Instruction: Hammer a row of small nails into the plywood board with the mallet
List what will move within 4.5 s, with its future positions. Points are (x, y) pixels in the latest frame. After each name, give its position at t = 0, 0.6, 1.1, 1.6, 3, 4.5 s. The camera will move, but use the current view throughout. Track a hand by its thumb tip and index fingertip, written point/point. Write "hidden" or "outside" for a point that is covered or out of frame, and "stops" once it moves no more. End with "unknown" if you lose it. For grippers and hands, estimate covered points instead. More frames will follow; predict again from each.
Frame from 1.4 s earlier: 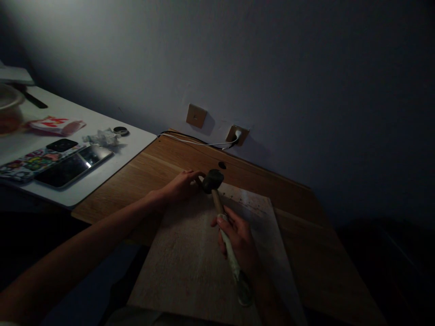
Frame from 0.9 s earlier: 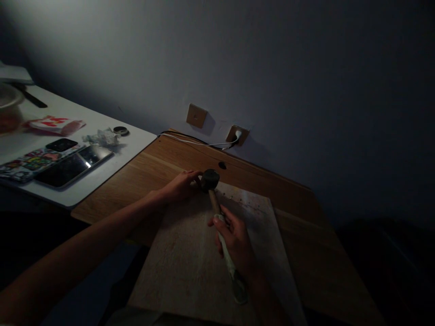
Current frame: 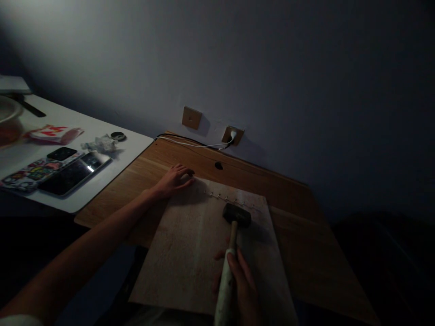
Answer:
black-headed mallet with pale handle: (231, 254) (226, 246) (224, 249) (241, 267) stops
square plywood board: (213, 244) (213, 244) (213, 244) (212, 242) (298, 249) (221, 238)
left hand: (193, 182)/(193, 178) (187, 180)/(191, 177) (188, 178)/(189, 174) (170, 213)/(175, 201) (275, 292)/(274, 268) (196, 267)/(213, 237)
right hand: (227, 252)/(220, 248) (217, 256)/(218, 239) (209, 257)/(209, 244) (245, 262)/(246, 245) (352, 282)/(353, 282) (289, 290)/(286, 277)

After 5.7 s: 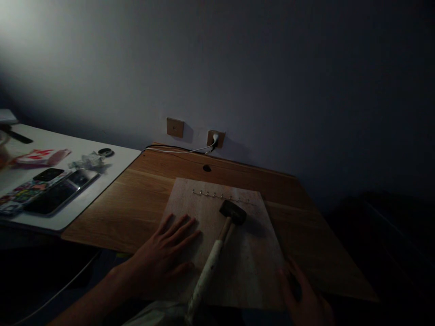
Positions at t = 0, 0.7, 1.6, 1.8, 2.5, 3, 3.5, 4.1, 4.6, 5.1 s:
square plywood board: (215, 236) (211, 234) (179, 217) (160, 209) stops
small metal nail: (194, 192) (194, 192) (194, 192) (194, 192) (194, 192) (135, 168) hidden hidden hidden hidden
small metal nail: (200, 193) (200, 193) (200, 193) (200, 193) (200, 193) (200, 193) (200, 193) (150, 169) hidden hidden
small metal nail: (207, 194) (207, 194) (207, 194) (207, 194) (207, 194) (207, 194) (207, 194) (207, 194) (207, 194) (154, 171)
small metal nail: (231, 197) (231, 197) (231, 197) (231, 197) (231, 197) (231, 197) (231, 197) (231, 197) (231, 197) (172, 173)
small metal nail: (239, 199) (239, 199) (239, 199) (239, 199) (239, 199) (239, 199) (183, 177) hidden hidden hidden
small metal nail: (248, 201) (248, 201) (248, 201) (248, 201) (248, 201) (195, 178) hidden hidden hidden hidden
left hand: (190, 265)/(202, 235) (185, 260)/(192, 238) (151, 233)/(160, 222) (131, 222)/(143, 215) (144, 178)/(142, 166) (143, 174)/(150, 172) (150, 164)/(144, 165) (157, 171)/(155, 174) (156, 160)/(154, 163) (161, 175)/(163, 176)

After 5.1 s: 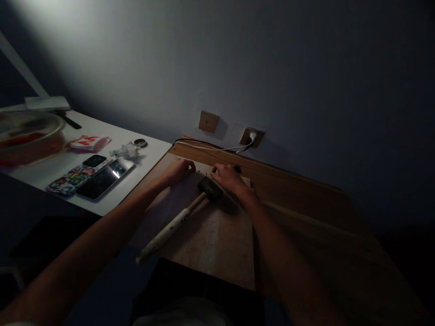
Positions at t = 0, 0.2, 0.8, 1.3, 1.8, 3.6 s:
left hand: (192, 171)/(193, 171) (195, 170)/(192, 171) (196, 159)/(192, 162) (199, 170)/(198, 171) unknown
right hand: (209, 171)/(213, 173) (216, 158)/(219, 167) (200, 167)/(201, 166) (207, 157)/(208, 165) (190, 162)/(185, 159) (254, 260)/(251, 245)

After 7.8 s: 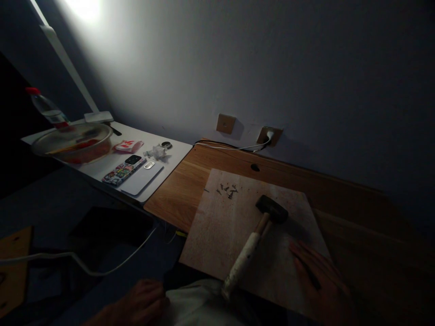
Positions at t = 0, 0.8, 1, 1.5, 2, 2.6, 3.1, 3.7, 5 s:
black-headed mallet with pale handle: (254, 239) (254, 239) (254, 239) (254, 239) (269, 240) (293, 256) (306, 263) (335, 278) (367, 287)
square plywood board: (256, 231) (256, 231) (256, 231) (256, 231) (256, 231) (256, 231) (256, 231) (267, 228) (275, 240)
left hand: (159, 315)/(176, 316) (230, 224)/(231, 202) (236, 222)/(237, 199) (250, 226)/(249, 201) (253, 214)/(254, 191) (265, 220)/(269, 200) (260, 215)/(263, 193) (287, 217)/(290, 202) (286, 217)/(291, 201)
right hand: (296, 264)/(288, 249) (296, 263)/(289, 248) (297, 263)/(289, 248) (312, 270)/(302, 253) (273, 253)/(267, 234) (288, 253)/(279, 242) (299, 252)/(293, 233) (329, 259)/(323, 253) (354, 261)/(346, 253)

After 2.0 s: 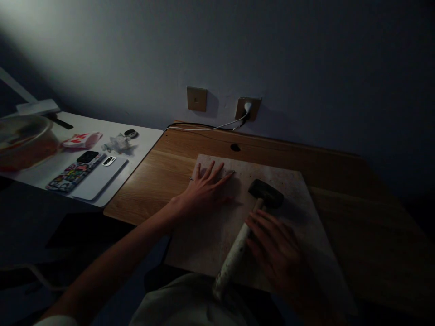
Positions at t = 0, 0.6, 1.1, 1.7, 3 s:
black-headed mallet with pale handle: (247, 227) (272, 240) (286, 243) (314, 251) (344, 255)
square plywood board: (249, 218) (249, 218) (249, 218) (248, 212) (259, 219)
left hand: (232, 200)/(233, 175) (246, 204)/(249, 181) (240, 199)/(242, 175) (268, 197)/(272, 180) (267, 197)/(272, 180)
right hand: (252, 240)/(245, 221) (267, 237)/(259, 226) (280, 232)/(274, 214) (309, 234)/(303, 227) (333, 232)/(325, 224)

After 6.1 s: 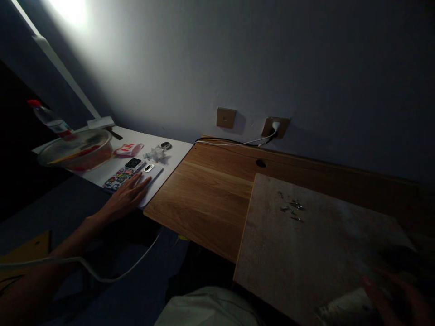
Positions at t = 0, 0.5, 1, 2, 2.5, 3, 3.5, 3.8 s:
square plywood board: (319, 251) (316, 246) (304, 243) (273, 236) stops

